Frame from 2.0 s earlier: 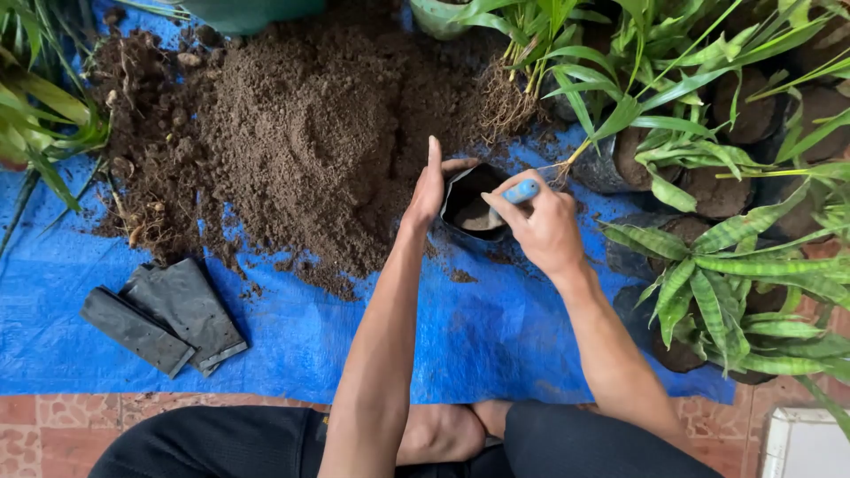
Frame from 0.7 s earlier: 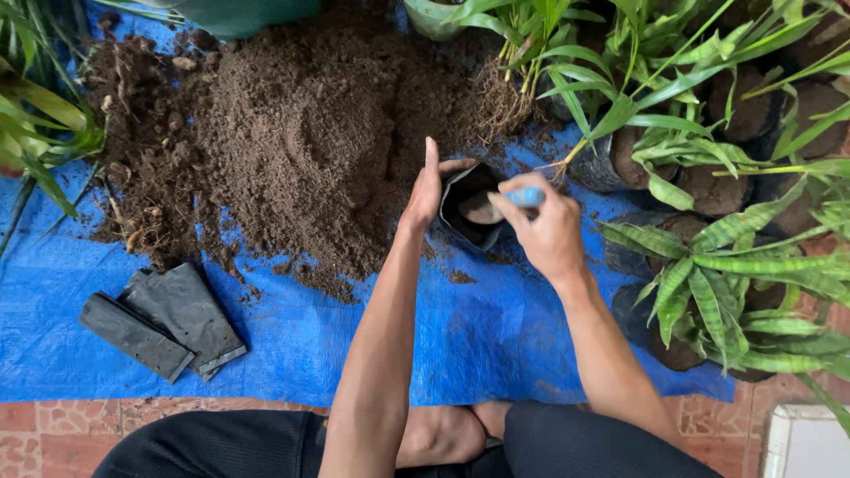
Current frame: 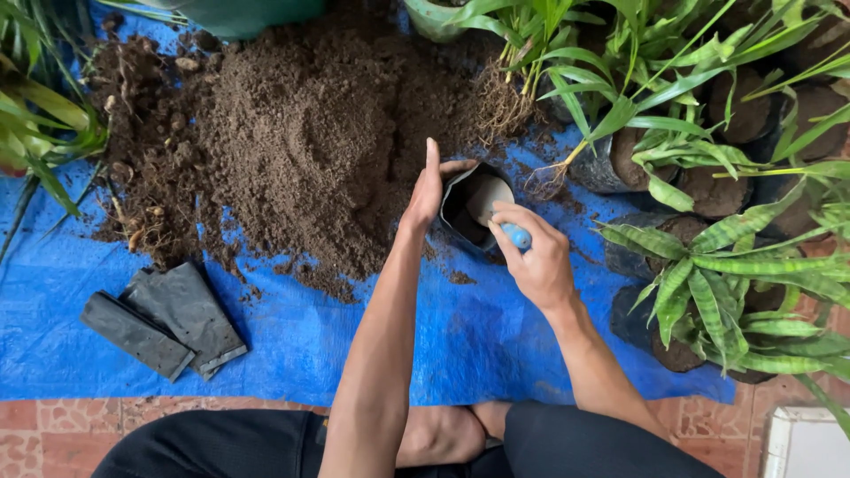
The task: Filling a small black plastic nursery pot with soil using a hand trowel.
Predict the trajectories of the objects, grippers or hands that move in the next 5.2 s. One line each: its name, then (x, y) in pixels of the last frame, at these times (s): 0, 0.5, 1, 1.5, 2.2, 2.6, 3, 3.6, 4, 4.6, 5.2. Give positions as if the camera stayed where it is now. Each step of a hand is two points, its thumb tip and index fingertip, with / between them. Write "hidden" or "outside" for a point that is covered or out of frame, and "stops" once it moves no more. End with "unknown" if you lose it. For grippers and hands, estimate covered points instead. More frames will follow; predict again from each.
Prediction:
hand trowel with blue handle: (499, 216) (492, 223) (489, 221) (492, 224) (504, 206) (488, 188) (491, 194) (476, 185) (488, 200) (507, 211) (507, 212)
right hand: (494, 222)/(494, 216) (505, 258)/(479, 266) (505, 253)/(490, 269) (492, 255)/(478, 257) (489, 222)/(492, 208) (471, 196)/(487, 184) (464, 184)/(488, 177) (457, 190)/(479, 180) (453, 188)/(491, 187) (486, 213)/(497, 213) (507, 209)/(519, 201)

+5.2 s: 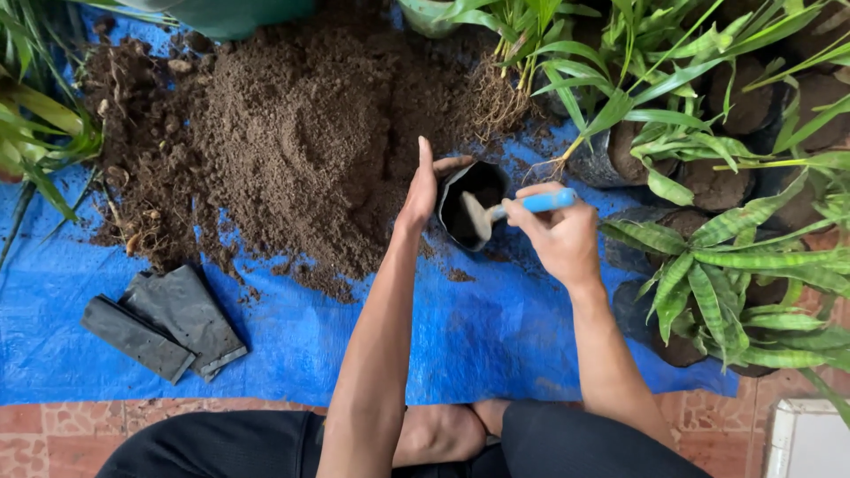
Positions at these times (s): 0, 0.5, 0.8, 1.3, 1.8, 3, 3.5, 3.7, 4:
hand trowel with blue handle: (505, 211) (497, 215) (494, 206) (493, 236) (507, 234) (497, 226) (489, 228) (489, 227) (496, 229)
right hand: (505, 209)/(517, 201) (496, 216)/(507, 210) (491, 209)/(506, 204) (500, 247)/(497, 235) (509, 238)/(509, 236) (493, 243)/(492, 227) (484, 249)/(484, 233) (484, 247)/(484, 230) (491, 250)/(494, 234)

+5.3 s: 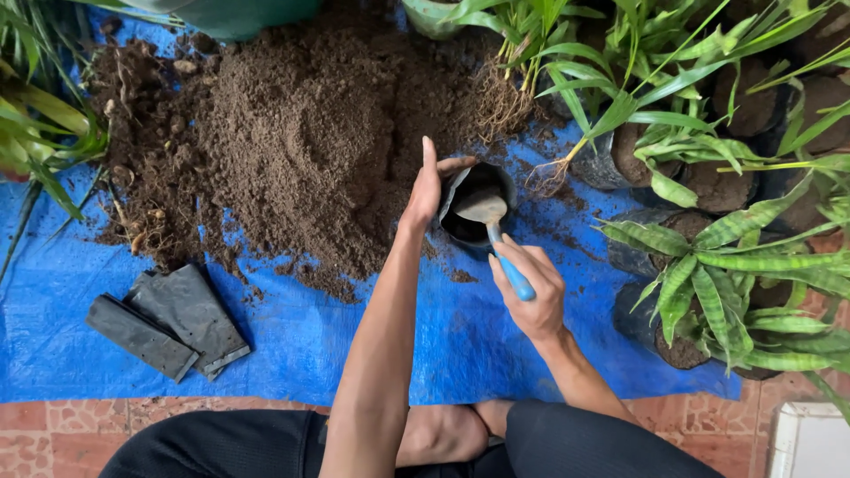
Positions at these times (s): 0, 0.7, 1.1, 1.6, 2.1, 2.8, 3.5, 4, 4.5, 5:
hand trowel with blue handle: (495, 238) (490, 230) (489, 230) (490, 236) (487, 234) (509, 232) (529, 283) (470, 294) (455, 280) (445, 276)
left hand: (426, 140)/(476, 157) (426, 140)/(477, 160) (428, 140)/(478, 160) (427, 140)/(478, 161) (424, 139)/(475, 159) (424, 139)/(474, 159) (438, 145)/(473, 163) (449, 173)/(442, 157) (432, 209)/(426, 193) (418, 233)/(421, 220)
right hand: (492, 260)/(493, 242) (486, 249)/(487, 234) (486, 251)/(486, 234) (487, 259)/(489, 242) (485, 257)/(486, 240) (506, 243)/(509, 232) (552, 283)/(549, 283) (494, 307)/(487, 297) (463, 301)/(459, 296) (451, 305)/(450, 285)

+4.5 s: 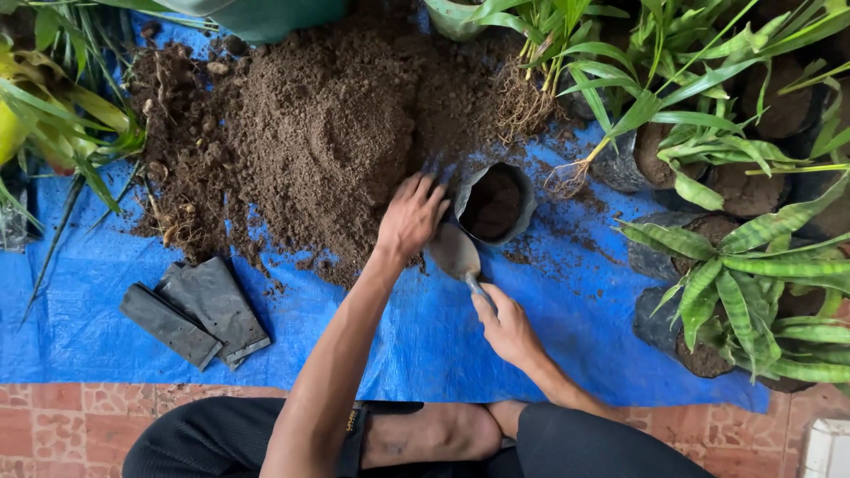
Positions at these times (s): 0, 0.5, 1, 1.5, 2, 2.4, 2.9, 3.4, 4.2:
hand trowel with blue handle: (469, 274) (459, 270) (441, 255) (441, 249) (440, 256) (445, 255) (459, 242) (526, 225) (515, 207)
left hand: (447, 203)/(442, 186) (432, 225)/(436, 212) (433, 228)/(434, 216) (402, 237)/(359, 227) (419, 228)/(394, 206) (382, 210)/(402, 196) (353, 204)/(398, 184) (381, 177)/(422, 160) (406, 168)/(418, 161)
right hand: (475, 294)/(472, 290) (464, 298)/(464, 279) (443, 266)/(441, 252) (448, 260)/(448, 248) (446, 268)/(445, 256) (462, 262)/(454, 255) (467, 272)/(474, 247) (558, 247)/(560, 234) (506, 210)/(508, 202)

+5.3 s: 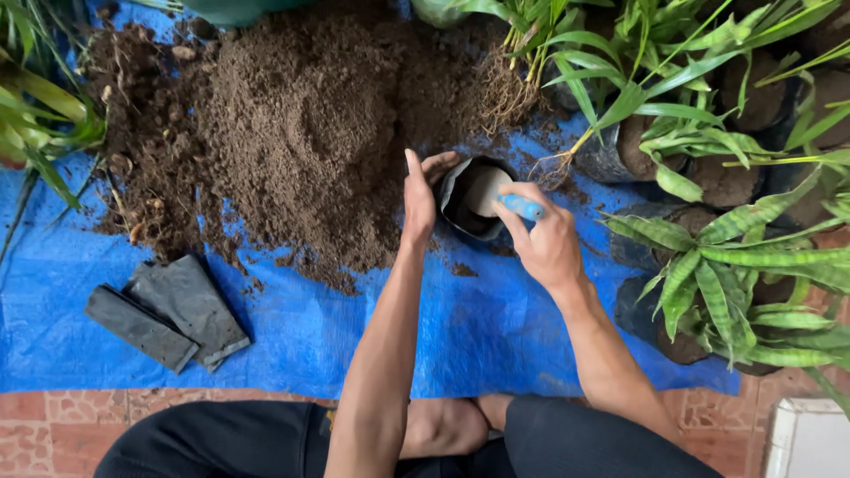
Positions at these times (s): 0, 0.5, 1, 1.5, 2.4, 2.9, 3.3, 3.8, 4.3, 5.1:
hand trowel with blue handle: (503, 199) (499, 202) (504, 204) (502, 207) (499, 206) (503, 208) (508, 210) (509, 223) (511, 215) (499, 222)
right hand: (498, 203)/(502, 190) (492, 206)/(497, 195) (497, 206)/(503, 192) (492, 213)/(501, 201) (499, 210)/(500, 198) (502, 213)/(501, 202) (510, 226)/(495, 225) (523, 246)/(504, 249) (518, 237)/(504, 236) (493, 243)/(479, 235)

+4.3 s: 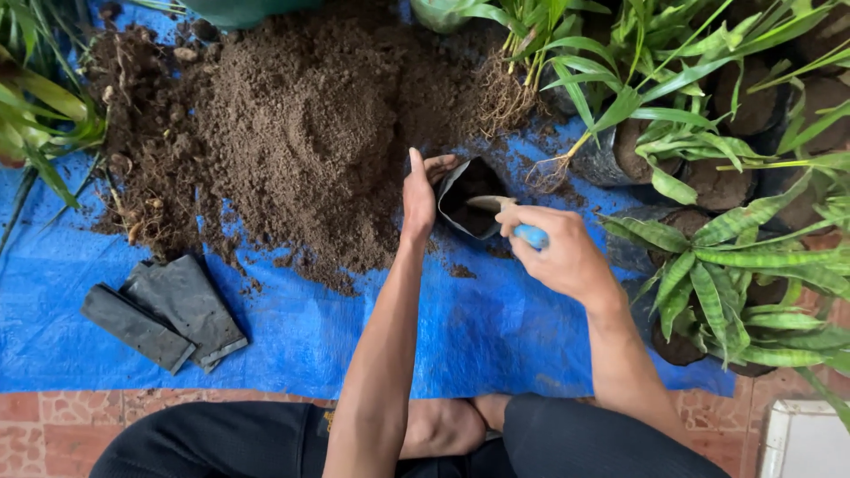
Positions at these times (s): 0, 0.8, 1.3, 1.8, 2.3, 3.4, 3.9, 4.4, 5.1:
hand trowel with blue handle: (511, 216) (499, 223) (485, 232) (484, 231) (501, 200) (500, 199) (499, 191) (496, 190) (491, 185)
left hand: (410, 149)/(454, 156) (411, 152)/(454, 159) (411, 153)/(455, 160) (412, 154)/(455, 161) (420, 158)/(446, 152) (473, 245)/(447, 180) (496, 242)/(433, 184) (485, 228)/(437, 181) (478, 217)/(434, 180)
right hand: (518, 238)/(504, 236) (492, 243)/(479, 235) (490, 278)/(467, 273) (481, 273)/(463, 270) (484, 215)/(482, 197) (485, 198)/(501, 189) (485, 188)/(503, 178) (481, 183)/(497, 175) (475, 181)/(490, 176)

